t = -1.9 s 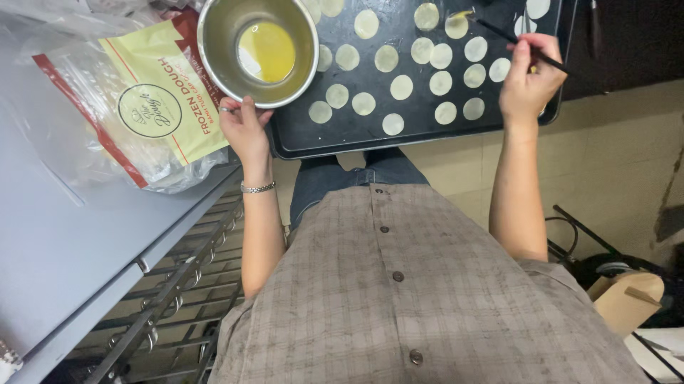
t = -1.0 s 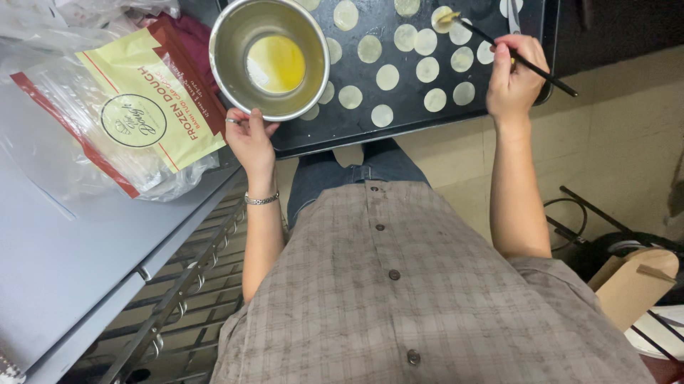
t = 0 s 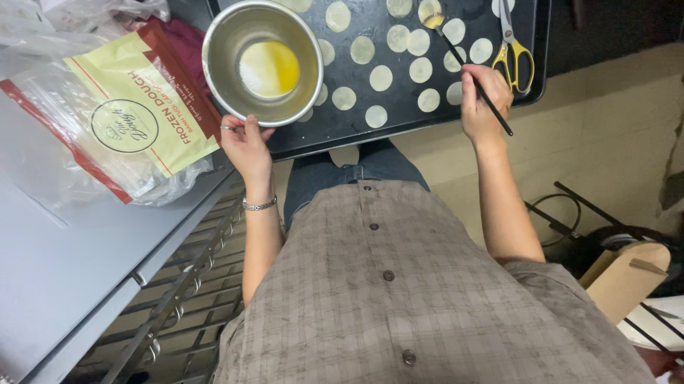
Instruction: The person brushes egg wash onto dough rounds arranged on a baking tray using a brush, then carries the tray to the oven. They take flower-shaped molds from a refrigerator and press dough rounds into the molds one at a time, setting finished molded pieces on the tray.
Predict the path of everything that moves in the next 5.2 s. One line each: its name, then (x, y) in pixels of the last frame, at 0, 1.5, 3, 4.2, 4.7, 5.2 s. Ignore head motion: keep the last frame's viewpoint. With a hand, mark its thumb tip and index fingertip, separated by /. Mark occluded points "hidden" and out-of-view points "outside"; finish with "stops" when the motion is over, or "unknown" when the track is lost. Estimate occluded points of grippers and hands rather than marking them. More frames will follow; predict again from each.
steel mixing bowl: (262, 64) (279, 51) (325, 56) (334, 62) stops
long black-handled brush: (471, 76) (513, 110) (583, 120) (484, 108) (507, 93) (492, 70)
left hand: (250, 114)/(247, 122) (260, 101)/(257, 108) (299, 101)/(294, 108) (306, 104)/(302, 111) stops
right hand: (468, 71)/(466, 68) (503, 96)/(499, 96) (586, 100)/(570, 101) (478, 100)/(479, 101) (492, 78)/(491, 81) (489, 62)/(487, 65)

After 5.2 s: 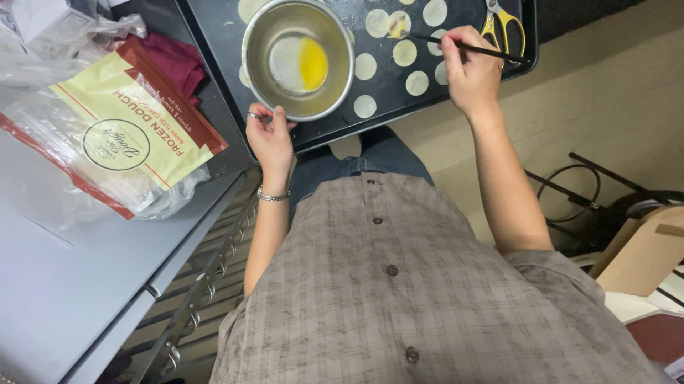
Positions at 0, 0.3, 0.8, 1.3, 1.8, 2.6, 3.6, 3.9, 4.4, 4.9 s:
steel mixing bowl: (298, 60) (296, 59) (309, 58) (288, 57) (241, 61) (239, 78) (315, 52) outside outside outside
long black-handled brush: (456, 45) (487, 102) (525, 105) (529, 96) (402, 121) (388, 163) (453, 50) outside outside outside
left hand: (278, 106)/(276, 113) (276, 106)/(274, 115) (285, 103)/(281, 110) (269, 106)/(266, 115) (234, 114)/(230, 123) (233, 126)/(231, 134) (292, 96)/(286, 102) (282, 32)/(277, 40) outside outside
right hand: (451, 38)/(451, 41) (479, 97)/(476, 99) (499, 94)/(495, 97) (514, 87)/(510, 90) (403, 118)/(402, 111) (411, 147)/(411, 145) (457, 52)/(454, 48) (386, 18)/outside outside outside

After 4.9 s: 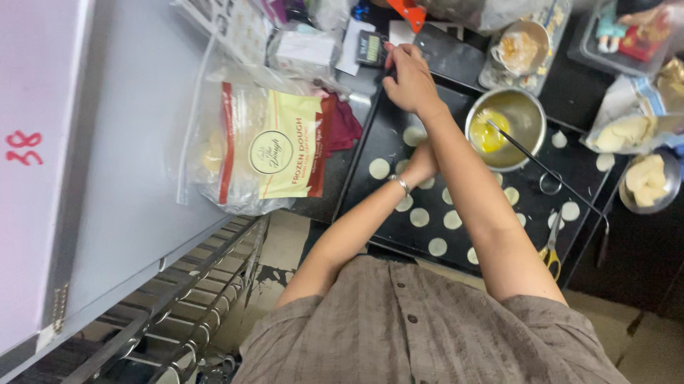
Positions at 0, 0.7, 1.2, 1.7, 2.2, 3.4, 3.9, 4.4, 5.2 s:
steel mixing bowl: (506, 128) (488, 104) hidden hidden hidden hidden hidden hidden hidden
left hand: (462, 146)/(454, 141) (311, 257)/(313, 248) (244, 379)/outside outside outside outside outside outside outside
right hand: (382, 76)/(383, 47) (352, 50)/(364, 37) (241, 352)/(231, 353) outside outside outside unknown

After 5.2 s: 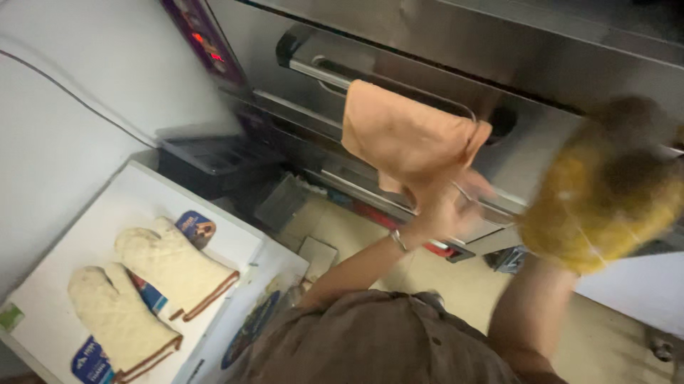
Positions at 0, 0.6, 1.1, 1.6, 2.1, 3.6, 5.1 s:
yellow oven mitt: (602, 192) (640, 292) (531, 153) (536, 156) (547, 202) (517, 148) outside
steel oven door: (427, 112) (402, 137) (366, 170) (362, 178) (360, 180) (354, 171) (440, 120)
dark baking tray with tart shells: hidden (417, 71) (425, 86) (425, 84) (428, 107) (408, 82) hidden
left hand: (481, 190)/(485, 187) (382, 160)/(395, 171) (353, 208)/(392, 203) (368, 204)/(389, 202) (373, 203)/(391, 200) (365, 192)/(371, 198) (388, 163)/(398, 148)
right hand: (568, 165)/(596, 131) (550, 228)/(570, 196) (501, 140)/(516, 117) (508, 147)/(512, 140) (506, 188)/(511, 181) (479, 136)/(496, 123) outside

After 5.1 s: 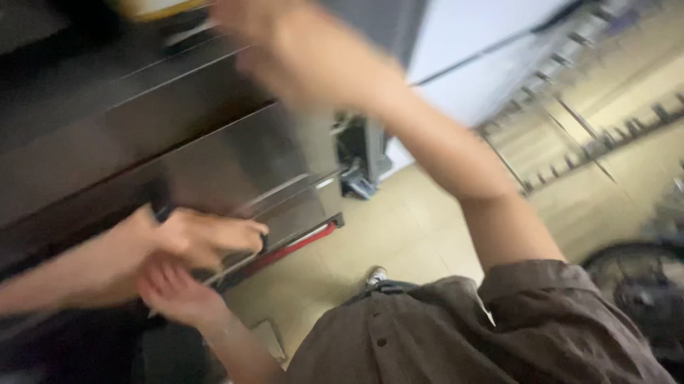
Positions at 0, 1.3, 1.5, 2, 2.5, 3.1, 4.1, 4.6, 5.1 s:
wheeled metal tray rack: (593, 128) (593, 128) (593, 128) (593, 128) outside outside outside outside outside
left hand: (145, 288)/(146, 263) outside outside outside outside outside outside outside outside
right hand: (263, 66)/(236, 28) outside outside outside outside outside outside outside outside

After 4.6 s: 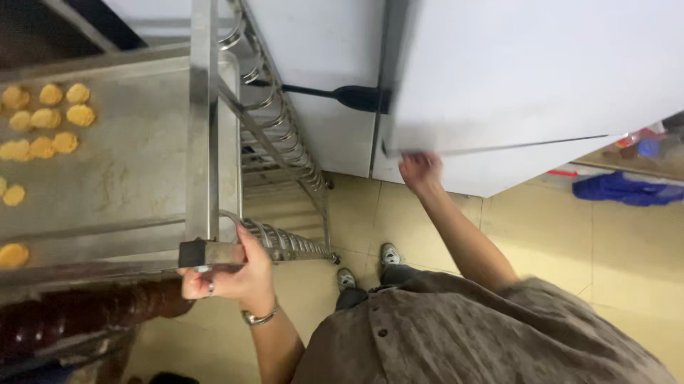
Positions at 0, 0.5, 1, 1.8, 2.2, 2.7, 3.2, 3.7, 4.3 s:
wheeled metal tray rack: (160, 171) (240, 158) (305, 148) (305, 148) (305, 148) (305, 148) hidden hidden hidden
white refrigerator door: (534, 69) outside outside outside outside stops
white refrigerator door: (315, 41) (315, 41) (315, 41) (324, 25) (234, 134) (167, 232) stops
small flower-shaped metal molds: hidden hidden hidden hidden hidden (330, 1) (330, 1) (332, 14) (327, 16)
small flower-shaped metal molds: hidden hidden hidden hidden outside outside (380, 7) (376, 7) (374, 7)
left hand: (240, 226)/(203, 255) (305, 231)/(265, 245) (404, 73)/(404, 74) (353, 114)/(367, 108) (319, 177)/(323, 167) (355, 42)/(354, 49) (327, 2)/outside (339, 21)/(330, 10) (336, 19)/(326, 12)
right hand: (425, 143)/(417, 140) (628, 327)/(609, 316) (538, 264)/(529, 256) (467, 82)/(438, 75) (457, 72)/(442, 67) (391, 80)/(388, 76) (366, 29)/(372, 24) (367, 24)/(377, 12) (369, 21)/(379, 9)

